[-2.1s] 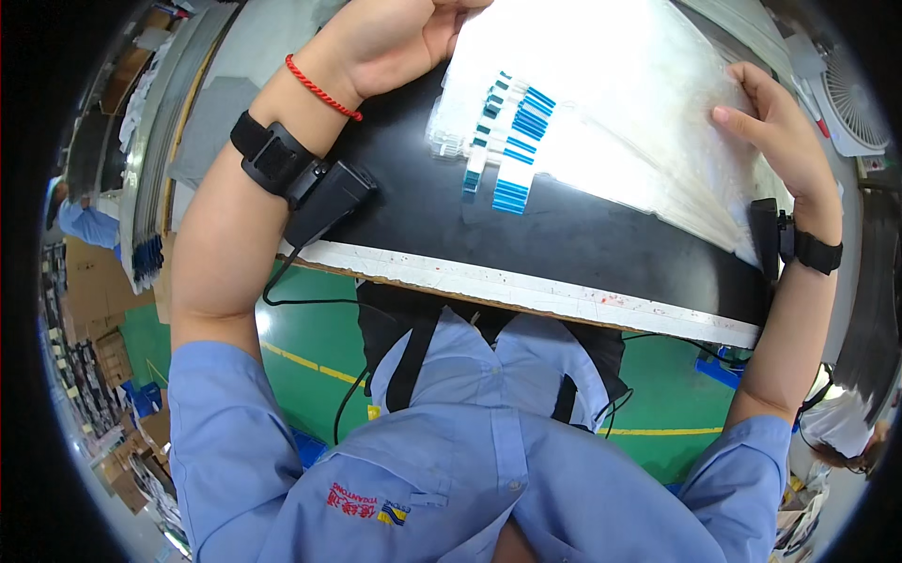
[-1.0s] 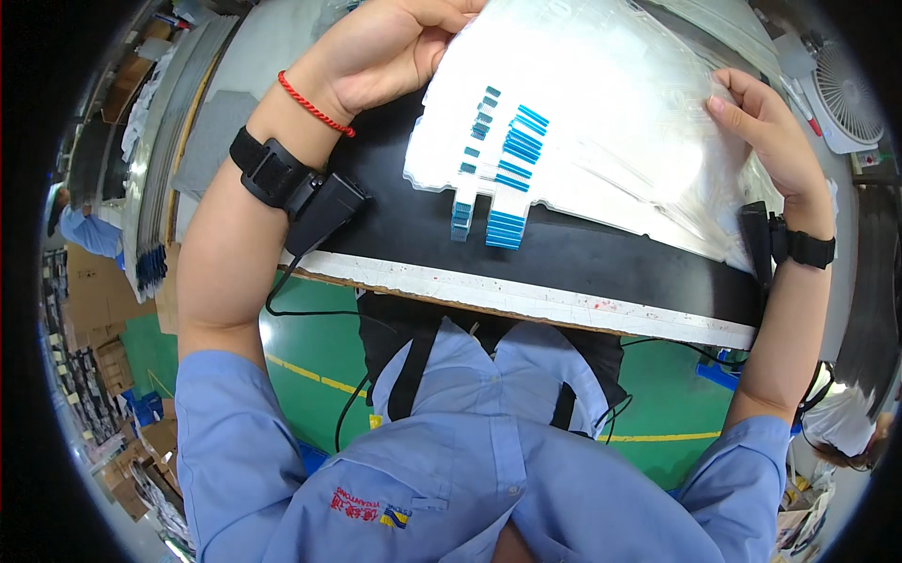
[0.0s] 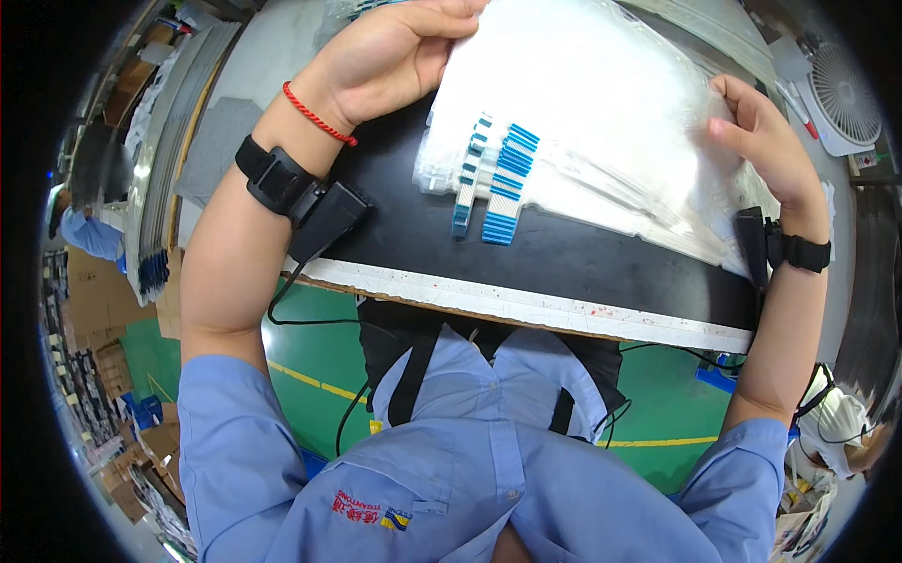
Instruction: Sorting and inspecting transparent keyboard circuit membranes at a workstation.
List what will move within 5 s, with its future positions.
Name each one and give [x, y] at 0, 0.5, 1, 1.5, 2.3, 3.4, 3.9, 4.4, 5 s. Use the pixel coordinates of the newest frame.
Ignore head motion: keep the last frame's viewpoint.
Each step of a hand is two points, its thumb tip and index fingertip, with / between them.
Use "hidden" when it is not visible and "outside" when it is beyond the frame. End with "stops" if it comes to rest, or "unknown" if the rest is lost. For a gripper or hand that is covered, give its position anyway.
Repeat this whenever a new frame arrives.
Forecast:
stack of translucent membranes with blue tabs: [589, 129] [589, 132] [588, 130] [591, 133] [583, 139] outside [555, 22] [561, 29] [559, 29]
left hand: [477, 9]/[517, 13] [487, 11]/[529, 19] [488, 9]/[530, 14] [488, 9]/[530, 15] [521, 43]/[533, 43] outside outside outside outside
right hand: [704, 120]/[700, 106] [690, 128]/[691, 102] [694, 124]/[701, 104] [701, 119]/[706, 102] [706, 131]/[712, 97] [742, 75]/[671, 57] [718, 80]/[688, 68] [725, 85]/[699, 72] [730, 83]/[698, 64]

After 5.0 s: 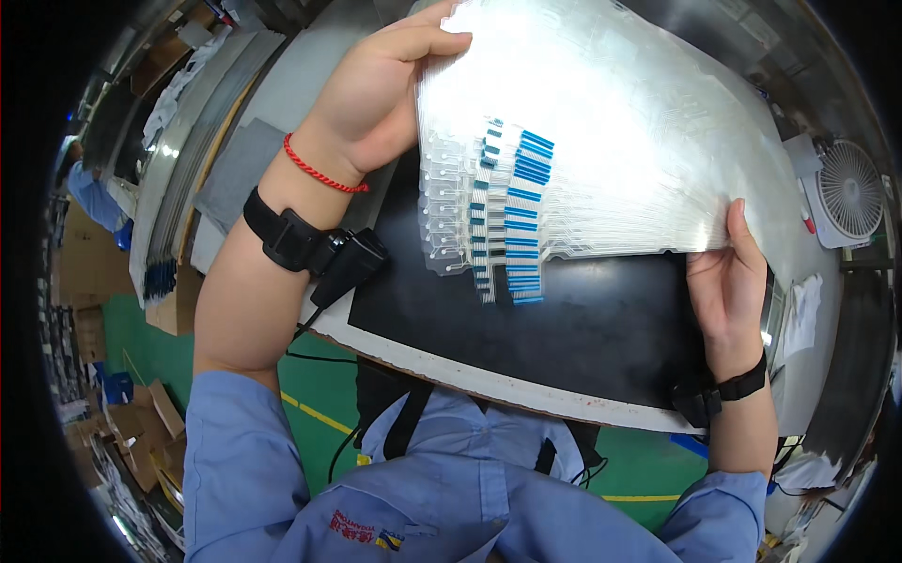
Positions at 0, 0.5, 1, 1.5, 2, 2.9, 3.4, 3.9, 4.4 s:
stack of translucent membranes with blue tabs: [603, 141] [602, 142] [604, 138] [605, 139] [606, 139] [619, 73] [570, 47] [617, 61] [603, 63]
left hand: [478, 13]/outside [476, 20]/[529, 4] [455, 19]/[495, 5] [450, 25]/[493, 12] [452, 26]/[496, 14] outside [399, 11]/[417, 33] outside/[445, 24] outside/[438, 20]
right hand: [744, 202]/[718, 177] [748, 203]/[720, 178] [748, 204]/[721, 177] [747, 205]/[721, 180] [749, 205]/[722, 179] [798, 145]/[769, 115] [704, 81]/[670, 101] [807, 177]/[789, 173] [769, 128]/[750, 140]

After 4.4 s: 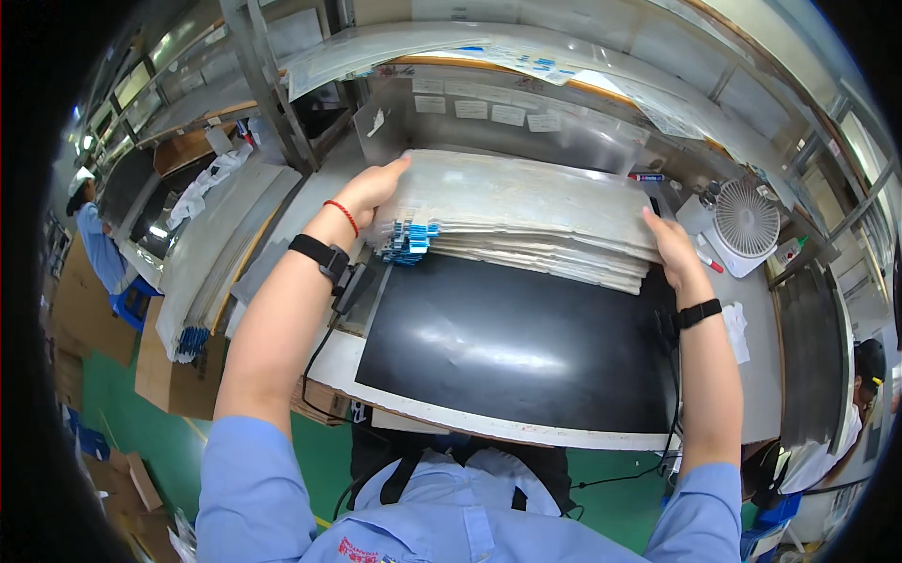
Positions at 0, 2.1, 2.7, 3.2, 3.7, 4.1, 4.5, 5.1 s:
stack of translucent membranes with blue tabs: [524, 197] [505, 361] [497, 360] [497, 360] [497, 360] [497, 360] hidden hidden
thick pile of translucent membranes with blue tabs: [521, 253] [521, 253] [515, 220] [513, 220] [515, 222] [534, 187] [515, 343] [512, 347]
left hand: [408, 157]/[411, 179] [304, 278]/[323, 259] [399, 174]/[402, 195] [408, 180]/[411, 190] [413, 178]/[416, 188] [397, 191]/[392, 156] [349, 316]/[338, 295] [331, 362]/[333, 323]
right hand: [646, 208]/[642, 222] [677, 363]/[676, 332] [643, 226]/[634, 238] [642, 220]/[628, 230] [640, 229]/[628, 233] [652, 268]/[662, 236] [706, 316]/[715, 307] [696, 377]/[707, 345]

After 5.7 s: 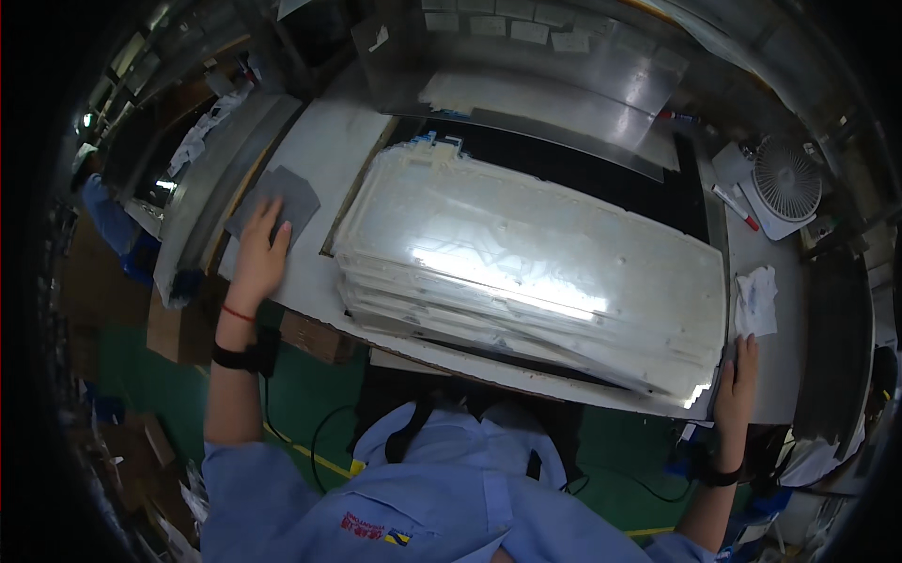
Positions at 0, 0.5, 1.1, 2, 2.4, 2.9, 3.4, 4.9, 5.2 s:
transparent keyboard circuit membrane: hidden hidden hidden [561, 249] [572, 246] [571, 216] [555, 207] [577, 141] [588, 127]
left hand: [285, 223]/[280, 195] [419, 363]/[423, 328] [394, 338]/[396, 331] [341, 316]/[344, 303] [201, 312]/[233, 351] [418, 99]/[427, 99] [422, 106]/[427, 112] [415, 89]/[429, 93] [402, 79]/[418, 86]
right hand: [731, 363]/[744, 336] [738, 360]/[751, 325] [769, 392]/[773, 326] [697, 260]/[689, 237] [705, 248]/[702, 237] [717, 215]/[714, 207] [715, 229]/[709, 215] [744, 209]/[733, 211] [751, 209]/[739, 209]

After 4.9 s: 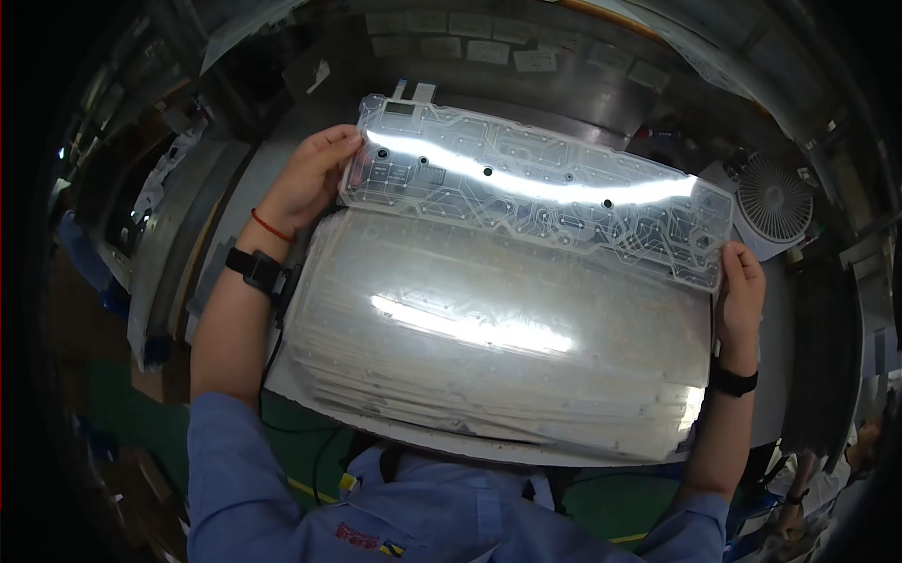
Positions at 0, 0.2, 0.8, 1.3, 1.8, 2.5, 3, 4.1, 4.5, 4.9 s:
transparent keyboard circuit membrane: [543, 186] [555, 170] [555, 201] [520, 143] [520, 143] hidden hidden hidden hidden hidden
transparent keyboard circuit membrane: hidden hidden hidden [518, 272] [527, 252] [549, 180] [541, 215] [522, 148] hidden hidden
transparent keyboard circuit membrane: hidden hidden hidden hidden hidden hidden hidden [515, 271] [541, 221] [548, 195]
left hand: [356, 137]/[374, 139] [341, 128]/[361, 133] [360, 145]/[376, 136] [345, 128]/[363, 127] [366, 153]/[383, 150] [358, 141]/[372, 142] [339, 125]/[362, 124] [349, 134]/[368, 132] [358, 150]/[381, 153] [362, 149]/[375, 149]
right hand: [730, 246]/[718, 248] [738, 247]/[724, 246] [723, 254]/[727, 221] [687, 282]/[684, 279] [700, 268]/[696, 260] [726, 248]/[715, 248] [738, 250]/[727, 242] [695, 273]/[690, 260] [714, 256]/[710, 243] [732, 245]/[719, 237]

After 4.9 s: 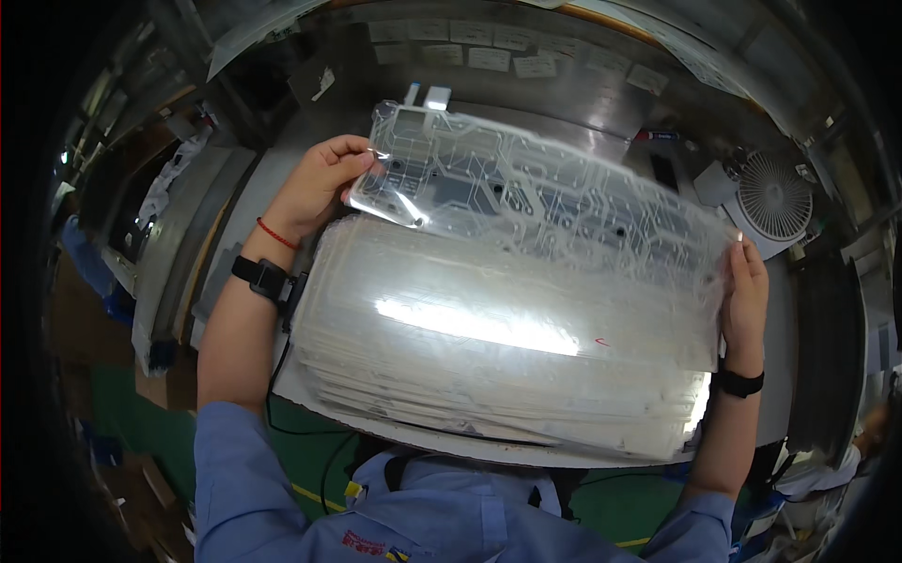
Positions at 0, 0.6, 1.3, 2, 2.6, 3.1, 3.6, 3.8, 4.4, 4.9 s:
transparent keyboard circuit membrane: [552, 200] [550, 186] [551, 195] [530, 156] [530, 156] [530, 156] [530, 156] [530, 156] [530, 156] hidden
transparent keyboard circuit membrane with red mark: hidden hidden hidden [524, 286] [567, 233] [737, 133] [804, 117] [804, 117] hidden hidden
transparent keyboard circuit membrane: hidden hidden hidden hidden hidden [566, 285] [566, 285] [577, 288] [563, 233] [537, 192]
left hand: [369, 155]/[382, 155] [361, 144]/[376, 144] [367, 149]/[382, 139] [353, 137]/[370, 134] [374, 161]/[388, 163] [426, 0]/[444, 9] [751, 42]/[734, 44] [688, 73]/[685, 85] [379, 158]/[389, 166] [357, 137]/[369, 141]
right hand: [735, 245]/[722, 238] [735, 247]/[723, 250] [729, 254]/[735, 222] [694, 274]/[689, 262] [714, 257]/[711, 243] [758, 244]/[722, 226] [710, 244]/[689, 240] [682, 270]/[676, 262] [711, 258]/[710, 243] [717, 253]/[706, 256]

